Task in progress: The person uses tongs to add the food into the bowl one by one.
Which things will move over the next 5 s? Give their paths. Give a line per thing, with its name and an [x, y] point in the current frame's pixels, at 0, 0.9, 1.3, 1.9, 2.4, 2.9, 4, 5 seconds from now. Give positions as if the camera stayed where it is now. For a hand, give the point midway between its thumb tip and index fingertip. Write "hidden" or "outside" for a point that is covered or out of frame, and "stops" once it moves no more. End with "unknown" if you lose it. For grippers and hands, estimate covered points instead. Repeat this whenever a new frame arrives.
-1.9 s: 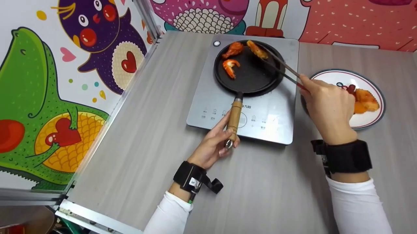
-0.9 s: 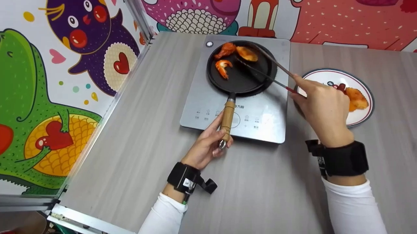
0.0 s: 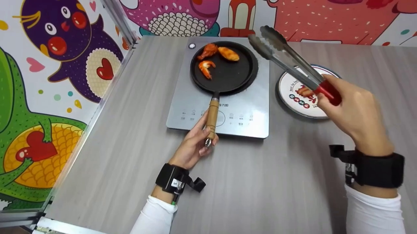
metal tongs with red handles: [304, 73] [334, 94] [339, 102] [352, 111] [350, 115] [350, 115] [353, 112] [355, 103]
striped pork belly piece: [305, 92] [305, 92] [305, 92] [305, 92] [305, 92] [305, 92] [304, 85] [302, 72]
right hand: [322, 89] [354, 112] [359, 120] [372, 126] [368, 130] [369, 129] [372, 126] [374, 118]

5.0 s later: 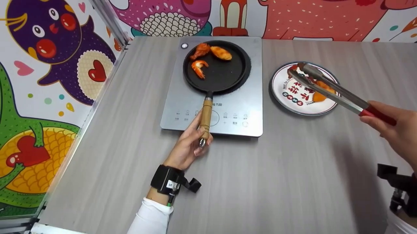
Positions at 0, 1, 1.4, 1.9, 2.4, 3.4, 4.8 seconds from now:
metal tongs with red handles: [345, 99] [327, 85] [308, 80] [286, 75] [268, 73] [249, 77] [244, 80]
striped pork belly piece: [294, 70] [275, 53] [260, 52] [237, 48] [222, 49] [208, 56] [207, 58]
right hand: [364, 113] [346, 102] [332, 97] [305, 91] [286, 88] [265, 90] [256, 92]

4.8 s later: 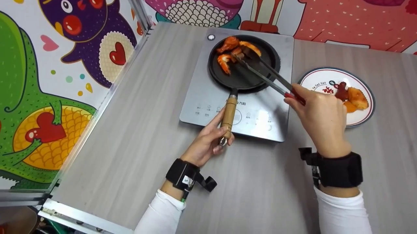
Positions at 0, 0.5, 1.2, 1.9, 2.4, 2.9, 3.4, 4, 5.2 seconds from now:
metal tongs with red handles: [276, 82] [271, 80] [288, 76] [326, 80] [353, 89] [356, 92] [389, 107] [395, 125] [378, 123]
right hand: [287, 96] [280, 96] [297, 87] [335, 97] [367, 108] [374, 113] [401, 126] [409, 138] [387, 138]

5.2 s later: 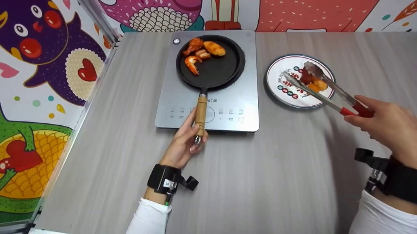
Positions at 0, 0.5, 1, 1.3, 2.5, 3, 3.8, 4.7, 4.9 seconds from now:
metal tongs with red handles: [338, 99] [320, 95] [312, 98] [311, 99] [309, 107] [313, 107] [312, 110] [316, 104] [317, 103]
dark red meat slice: [306, 76] [306, 76] [306, 76] [306, 76] [306, 76] [298, 71] [290, 72] [296, 71] [296, 70]
right hand: [347, 111] [329, 114] [321, 116] [321, 122] [317, 124] [323, 125] [324, 123] [328, 120] [330, 120]

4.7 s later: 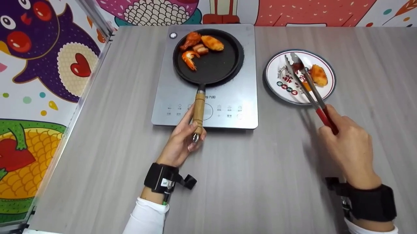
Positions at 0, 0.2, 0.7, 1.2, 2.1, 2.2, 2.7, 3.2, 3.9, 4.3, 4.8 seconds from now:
metal tongs with red handles: [316, 101] [317, 100] [319, 97] [315, 90] [303, 80] [296, 76] [268, 75] [248, 81] [224, 90] [225, 90] [233, 92]
dark red meat slice: [297, 67] [298, 66] [298, 68] [291, 63] [274, 49] [267, 47] [237, 47] [217, 56] [193, 69] [193, 71] [201, 72]
right hand: [328, 118] [330, 117] [332, 116] [331, 110] [319, 99] [312, 97] [283, 93] [265, 99] [243, 109] [244, 111] [251, 112]

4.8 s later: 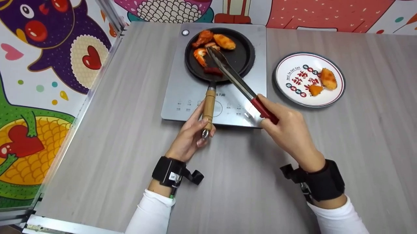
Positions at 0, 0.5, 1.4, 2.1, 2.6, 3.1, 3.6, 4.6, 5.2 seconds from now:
metal tongs with red handles: [245, 90] [247, 91] [269, 92] [298, 116] [307, 125] [316, 130] [320, 130] [322, 127] [322, 127]
right hand: [261, 110] [264, 109] [285, 110] [305, 141] [309, 148] [314, 147] [317, 145] [321, 141] [322, 141]

